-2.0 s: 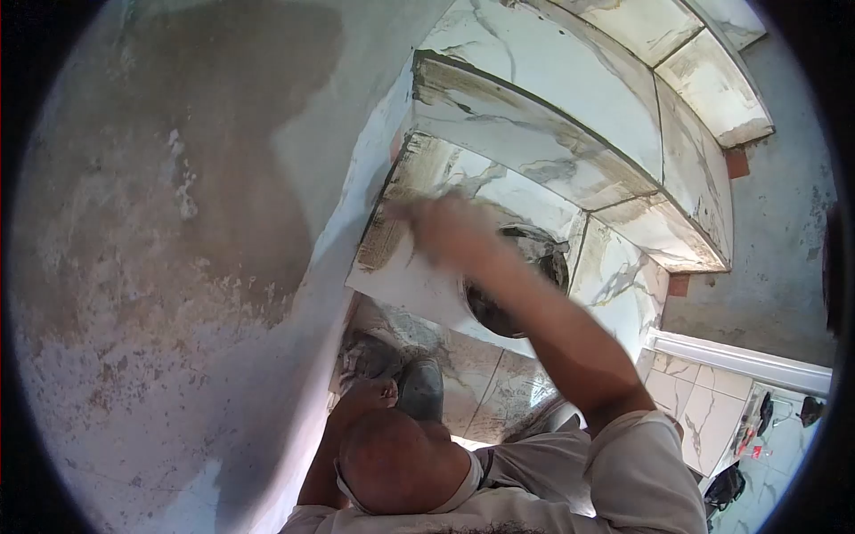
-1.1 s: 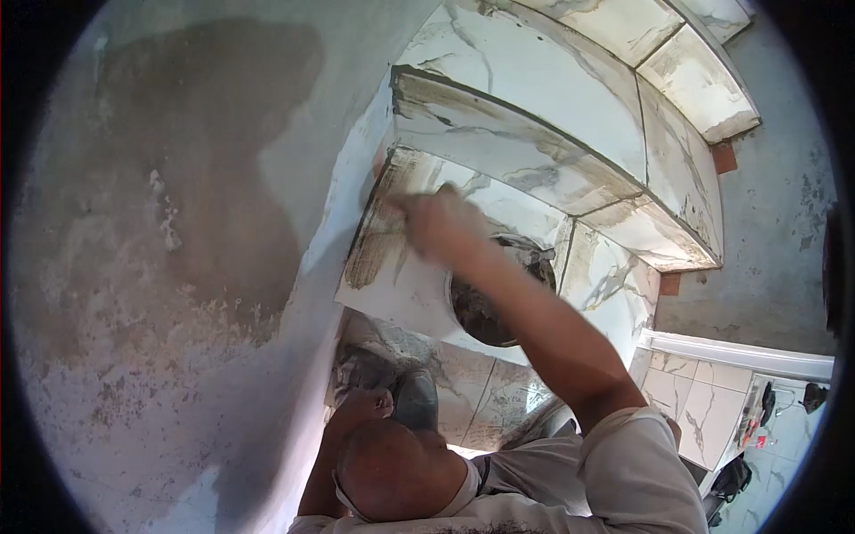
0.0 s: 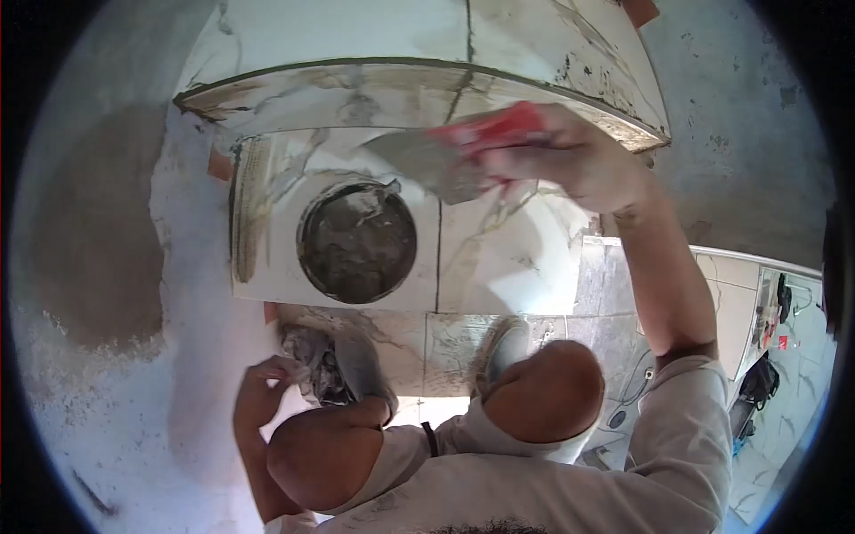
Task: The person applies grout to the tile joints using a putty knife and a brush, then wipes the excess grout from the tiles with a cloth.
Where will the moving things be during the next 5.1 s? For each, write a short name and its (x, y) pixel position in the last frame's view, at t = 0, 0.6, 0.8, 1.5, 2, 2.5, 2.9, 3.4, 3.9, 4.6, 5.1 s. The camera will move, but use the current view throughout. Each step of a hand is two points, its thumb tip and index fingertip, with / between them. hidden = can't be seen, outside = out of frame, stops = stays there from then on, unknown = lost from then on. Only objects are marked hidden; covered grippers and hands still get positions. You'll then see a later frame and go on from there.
wide putty knife with red handle: (461, 147) (516, 203) (516, 202) (578, 244) (502, 205) (529, 395) (548, 388) (581, 403) (598, 417) (602, 413) (592, 414)
paintbrush with red handle: (290, 372) (266, 346) (266, 365) (262, 328) (246, 329) (290, 298) (430, 334) (524, 337) (543, 328) (451, 364) (435, 345)
left hand: (295, 375)/(296, 371) (275, 348)/(273, 348) (277, 360)/(276, 363) (268, 335)/(266, 331) (257, 335)/(253, 333) (301, 294)/(299, 295) (424, 327)/(422, 324) (519, 329)/(519, 327) (539, 323)/(541, 319) (469, 363)/(471, 357) (452, 355)/(456, 351)
right hand: (485, 166)/(446, 145) (537, 190)/(515, 187) (536, 191)/(515, 187) (604, 250)/(591, 226) (552, 254)/(542, 187) (548, 407)/(538, 385) (566, 394)/(558, 380) (593, 417)/(597, 401) (604, 433)/(610, 415) (605, 430)/(609, 416) (596, 434)/(601, 415)

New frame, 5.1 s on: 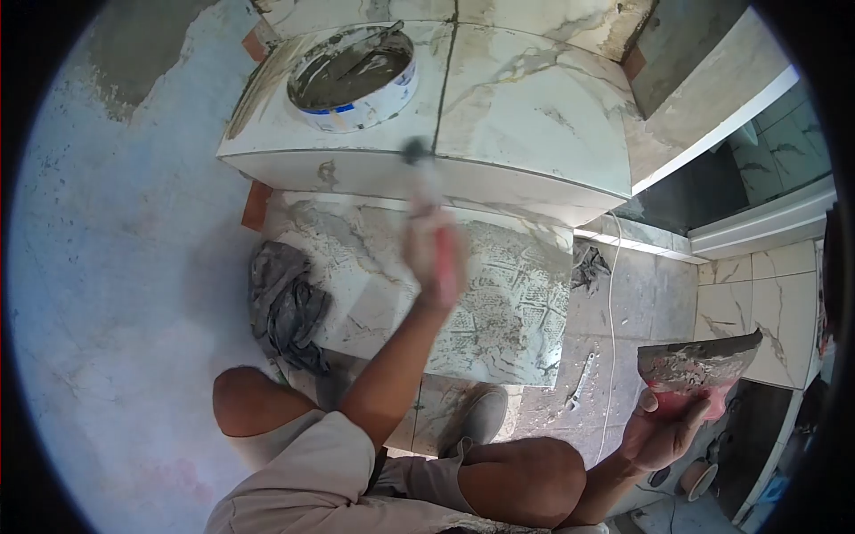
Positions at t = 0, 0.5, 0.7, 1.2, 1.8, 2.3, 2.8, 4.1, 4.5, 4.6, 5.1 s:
wide putty knife with red handle: (695, 374) (689, 370) (674, 346) (645, 352) (610, 339) (617, 342) (615, 334) (621, 311) (652, 336) (657, 346) (666, 358)
paintbrush with red handle: (432, 211) (264, 204) (392, 229) (271, 226) (233, 203) (256, 222) (251, 193) (386, 222) (441, 232) (443, 232) (431, 287)
left hand: (459, 237)/(465, 226) (282, 186)/(277, 188) (337, 216)/(343, 210) (257, 212)/(260, 211) (233, 199)/(231, 199) (261, 208)/(253, 198) (268, 185)/(267, 187) (408, 222)/(411, 221) (456, 234)/(455, 239) (445, 237)/(443, 243) (428, 295)/(416, 298)
right hand: (703, 411)/(710, 370) (695, 408)/(698, 376) (684, 395)/(683, 362) (658, 395)/(657, 353) (628, 386)/(629, 340) (634, 386)/(638, 341) (640, 367)/(635, 330) (651, 337)/(639, 302) (678, 368)/(673, 329) (680, 378)/(678, 338) (686, 393)/(690, 353)

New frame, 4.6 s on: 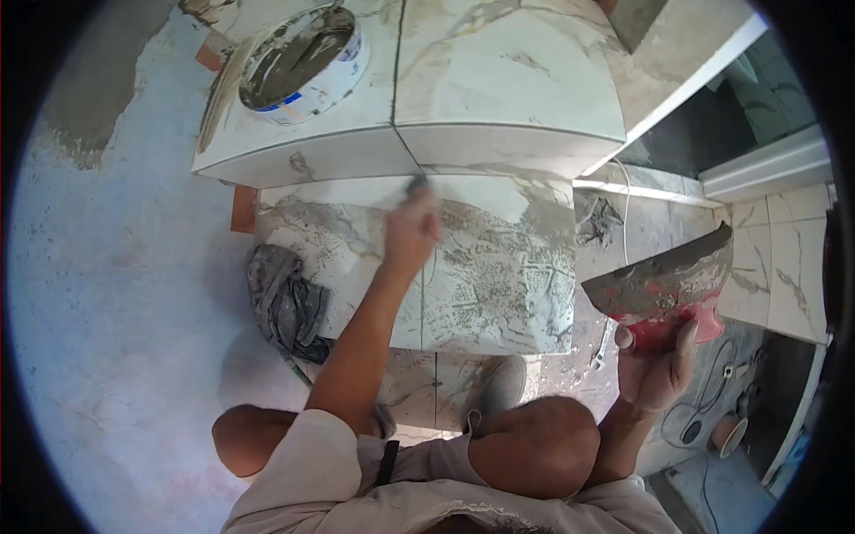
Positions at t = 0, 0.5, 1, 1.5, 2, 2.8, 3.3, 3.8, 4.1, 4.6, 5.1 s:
wide putty knife with red handle: (665, 294) (679, 307) (633, 252) (609, 242) (633, 252) (665, 280) (663, 273) stops
paintbrush with red handle: (423, 200) (422, 258) (414, 285) (415, 199) (418, 190) (408, 175) (421, 188) (414, 221) (412, 209) (395, 200) (416, 193)
left hand: (427, 205)/(425, 211) (420, 267)/(409, 272) (423, 293)/(414, 295) (420, 208)/(413, 213) (421, 193)/(413, 201) (428, 178)/(412, 181) (425, 188)/(411, 186) (418, 218)/(425, 208) (416, 203)/(418, 195) (414, 188)/(415, 188) (420, 184)/(422, 181)
right hand: (697, 330)/(689, 282) (706, 346)/(706, 299) (672, 278)/(656, 235) (651, 265)/(629, 220) (670, 282)/(652, 234) (696, 314)/(689, 266) (695, 312)/(686, 263) stops

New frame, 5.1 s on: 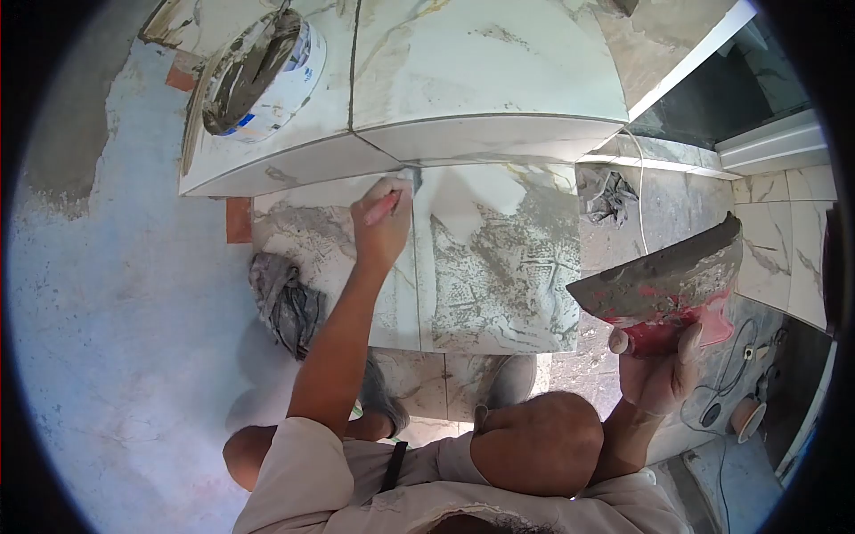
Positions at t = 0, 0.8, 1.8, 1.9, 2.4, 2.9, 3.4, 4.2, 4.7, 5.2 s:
wide putty knife with red handle: (664, 291) (662, 289) (638, 265) (630, 263) (621, 258) (649, 297) (663, 343) (652, 333) (644, 338) (580, 306)
paintbrush with red handle: (397, 195) (408, 282) (411, 366) (400, 391) (397, 392) (411, 234) (422, 227) (343, 216) (364, 230) (373, 229)
left hand: (400, 185)/(402, 181) (407, 267)/(408, 265) (413, 357)/(413, 353) (405, 370)/(406, 367) (405, 376)/(404, 374) (412, 221)/(413, 220) (424, 214)/(422, 208) (354, 206)/(349, 199) (369, 218)/(365, 213) (375, 215)/(375, 212)
right hand: (705, 336)/(696, 276) (697, 332)/(692, 278) (679, 300)/(660, 247) (673, 296)/(656, 243) (666, 293)/(644, 239) (687, 341)/(678, 285) (690, 389)/(691, 333) (684, 376)/(682, 317) (689, 366)/(673, 310) (638, 318)/(602, 259)

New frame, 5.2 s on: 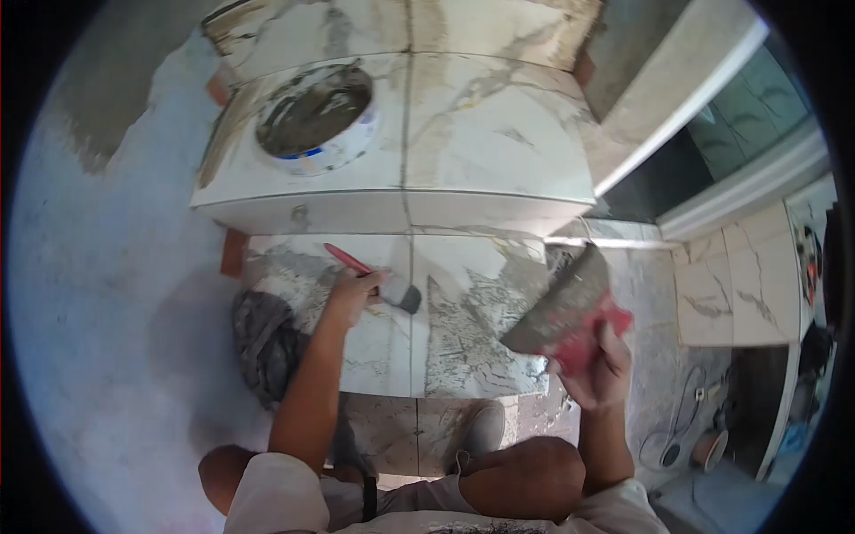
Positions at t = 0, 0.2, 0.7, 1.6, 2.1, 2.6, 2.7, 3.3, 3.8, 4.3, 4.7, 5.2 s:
wide putty knife with red handle: (572, 320) (570, 284) (572, 224) (560, 276) (519, 224) (563, 225) (536, 223) (547, 207) (536, 227) (508, 192) (532, 245) (522, 236)
left hand: (385, 268)/(381, 266) (382, 268)/(375, 276) (351, 344)/(339, 338) (374, 453)/(373, 430) (391, 468)/(384, 445) (377, 462)/(375, 450) (377, 460)/(375, 450) (375, 465)/(381, 437) (375, 463)/(376, 432) (370, 456)/(370, 426) (367, 462)/(371, 431) (353, 462)/(355, 432)
right hand: (613, 320)/(584, 288) (595, 297)/(588, 260) (549, 251)/(553, 231) (561, 297)/(573, 259) (509, 258)/(541, 219) (534, 246)/(577, 217) (516, 250)/(561, 217) (512, 239)/(567, 215) (517, 267)/(558, 218) (459, 192)/(518, 203) (495, 258)/(541, 231) (496, 255)/(519, 231)

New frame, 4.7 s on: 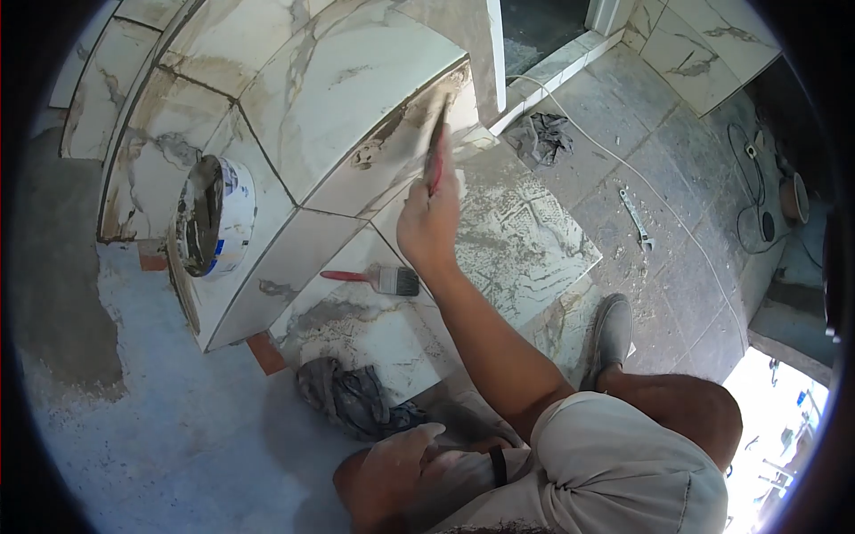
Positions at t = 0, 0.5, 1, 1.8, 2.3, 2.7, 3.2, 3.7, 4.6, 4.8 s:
wide putty knife with red handle: (438, 144) (422, 146) (432, 133) (462, 117) (435, 132) (419, 124) (434, 128) (384, 161) (321, 212) (371, 238)
left hand: (454, 454)/(438, 424) (442, 461)/(427, 432) (432, 459)/(421, 433) (439, 463)/(424, 436) (440, 455)/(429, 429) (441, 456)/(428, 428) (438, 464)/(423, 438) (427, 480)/(413, 454) (428, 480)/(416, 451) (432, 485)/(414, 450)
right hand: (417, 186)/(433, 125) (421, 182)/(408, 146) (452, 164)/(417, 146) (461, 155)/(454, 107) (454, 154)/(442, 103) (430, 160)/(420, 111) (420, 168)/(417, 119) (398, 191)/(364, 181) (332, 237)/(325, 187) (366, 251)/(369, 217)

